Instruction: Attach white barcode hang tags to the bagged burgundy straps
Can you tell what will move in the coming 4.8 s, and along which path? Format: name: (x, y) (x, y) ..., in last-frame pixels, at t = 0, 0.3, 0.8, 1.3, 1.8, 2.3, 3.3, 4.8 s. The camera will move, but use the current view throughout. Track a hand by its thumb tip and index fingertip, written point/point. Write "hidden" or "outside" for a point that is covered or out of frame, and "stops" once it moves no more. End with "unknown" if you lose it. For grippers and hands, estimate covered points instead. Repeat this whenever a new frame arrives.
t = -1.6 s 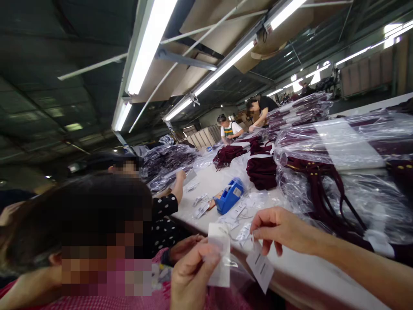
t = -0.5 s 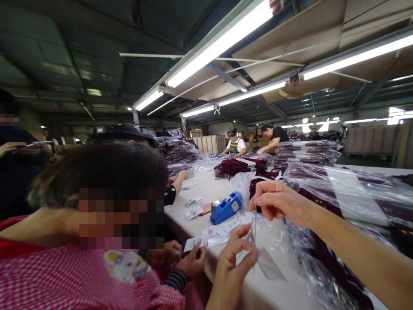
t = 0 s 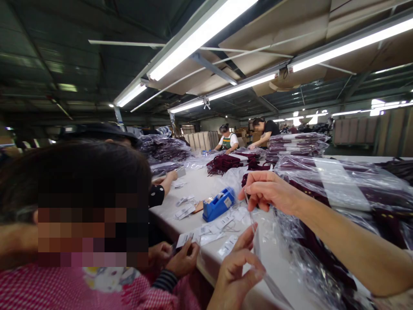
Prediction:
white barcode hang tag with string: (256, 237) (253, 219) (277, 231) (260, 252) (273, 238) (285, 248) (283, 257) (286, 262)
small clear plastic sleeve: (271, 282) (279, 271) (282, 293) (268, 288) (268, 282) (287, 280) (285, 301) (282, 300)
left hand: (265, 272)/(265, 276) (271, 261)/(272, 266) (282, 278)/(284, 290) (260, 274)/(262, 282) (260, 278)/(260, 290) (276, 287)/(276, 300) (276, 285)/(280, 293) (275, 281)/(277, 294)
right hand: (246, 193)/(251, 195) (252, 188)/(256, 189) (271, 240)/(265, 238) (266, 239)/(272, 240) (281, 231)/(281, 235) (294, 238)/(293, 240) (287, 241)/(284, 240) (289, 244)/(285, 247)

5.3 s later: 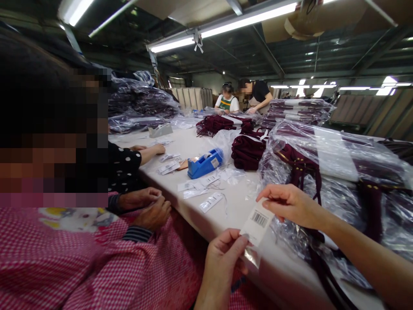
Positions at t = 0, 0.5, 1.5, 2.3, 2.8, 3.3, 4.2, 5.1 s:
white barcode hang tag with string: (258, 223) (263, 225) (269, 226) (268, 223) (267, 224) (266, 237) (273, 237) (239, 228)
small clear plastic sleeve: (252, 252) (256, 251) (260, 259) (261, 266) (262, 266) (258, 256) (273, 237) (239, 228)
left hand: (250, 236)/(250, 245) (252, 236)/(252, 240) (255, 242)/(255, 241) (258, 244)/(257, 250) (263, 244)/(263, 251) (262, 249)/(264, 253) (225, 210)/(226, 209) (226, 217)/(229, 217)
right hand: (265, 206)/(260, 208) (269, 208)/(263, 211) (275, 208)/(267, 212) (268, 206)/(264, 209) (267, 207)/(262, 209) (275, 229)/(272, 224) (273, 239)/(262, 236) (240, 231)/(241, 235)

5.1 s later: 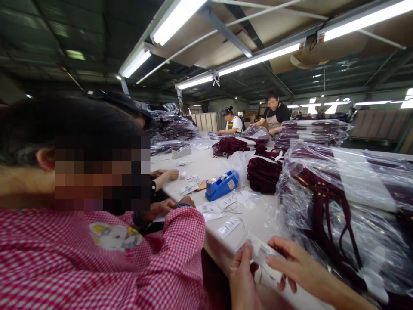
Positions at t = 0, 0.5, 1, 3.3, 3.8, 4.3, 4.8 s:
white barcode hang tag with string: (265, 257) (256, 249) (255, 242) (224, 224) stops
small clear plastic sleeve: (265, 257) (254, 248) (252, 241) (224, 224) stops
white barcode hang tag with string: hidden hidden hidden (226, 203) (226, 201) (228, 196) (245, 214)
left hand: (250, 242)/(253, 243) (238, 235)/(241, 231) (260, 239)/(259, 236) (186, 233)/(193, 233) (180, 205)/(182, 216) (232, 205)/(241, 207) (239, 205)/(244, 202)
right hand: (266, 260)/(266, 265) (267, 261)/(271, 270) (259, 251)/(258, 251) (234, 199)/(228, 196) (232, 193)/(232, 192) (233, 179)/(232, 182) (262, 210)/(261, 213)

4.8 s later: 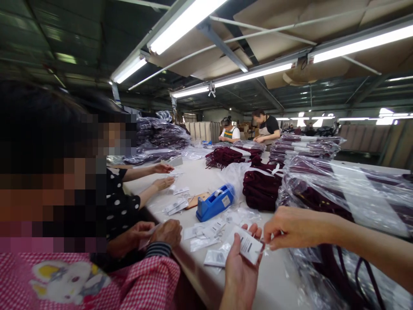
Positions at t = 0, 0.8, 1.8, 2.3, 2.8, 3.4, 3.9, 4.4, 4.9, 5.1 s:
white barcode hang tag with string: (248, 245) (262, 276) (279, 293) (276, 288) (317, 229) (327, 235) (309, 247) (309, 270) (322, 275) (329, 303)
small clear plastic sleeve: hidden hidden hidden hidden (270, 233) (274, 247) (290, 272) outside (285, 308) (274, 301)
left hand: (240, 231)/(245, 227) (278, 277)/(256, 248) (273, 298)/(270, 265) (272, 292)/(277, 275) (280, 250)/(284, 253) (274, 256)/(274, 258) (291, 291)/(294, 303) (310, 309)/(313, 300) outside/(288, 308) outside/(278, 307)
right hand: (271, 243)/(269, 247) (284, 266)/(284, 274) (297, 298)/(276, 274) (294, 287)/(290, 294) (321, 238)/(321, 243) (330, 245)/(315, 236) (315, 259)/(307, 255) (314, 284)/(297, 271) (327, 288)/(310, 280) outside

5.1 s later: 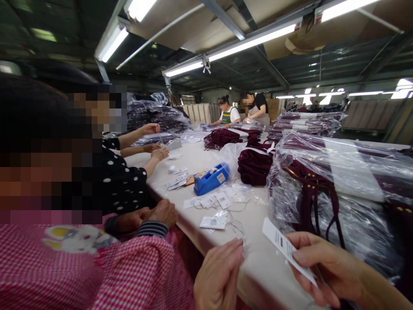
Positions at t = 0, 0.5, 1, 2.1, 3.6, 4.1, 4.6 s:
white barcode hang tag with string: (287, 250) (289, 286) (283, 272) (275, 277) (234, 268) (218, 226) (221, 221)
small clear plastic sleeve: (245, 250) (244, 264) (245, 268) (244, 276) (234, 270) (218, 227) (221, 221)
left hand: (237, 265)/(246, 253) (227, 276)/(241, 261) (233, 278)/(249, 265) (238, 287)/(251, 271) (239, 247)/(244, 246) (218, 218)/(219, 207) (222, 235)/(228, 231)
right hand: (292, 258)/(278, 262) (308, 296)/(285, 302) (298, 277)/(283, 283) (291, 284)/(277, 283) (246, 257)/(236, 248) (228, 217)/(223, 221) (227, 198)/(229, 199)

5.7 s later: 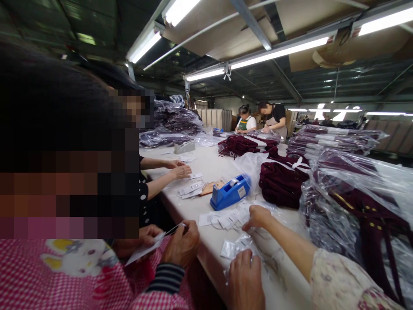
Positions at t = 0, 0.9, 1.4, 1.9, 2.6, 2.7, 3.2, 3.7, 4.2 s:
white barcode hang tag with string: (245, 247) (247, 246) (248, 249) (249, 255) stops
small clear plastic sleeve: (245, 247) (247, 246) (248, 249) (249, 255) stops
white barcode hang tag with string: (245, 219) (298, 200) (339, 216) (341, 223) (315, 255) (313, 254) (307, 256) (302, 274) outside
left hand: (257, 260)/(256, 250) (237, 241)/(236, 232) (275, 258)/(281, 248) (346, 282)/(307, 230) (315, 255)/(301, 258) (314, 254)/(300, 265) (303, 256)/(295, 272) (298, 273)/(292, 275) (297, 284)/(299, 283)
right hand: (247, 221)/(251, 217) (301, 207)/(314, 215) (336, 220)/(332, 224) (338, 228)/(332, 230) outside/(337, 299) outside/(338, 299) outside outside (400, 247)/(377, 227)

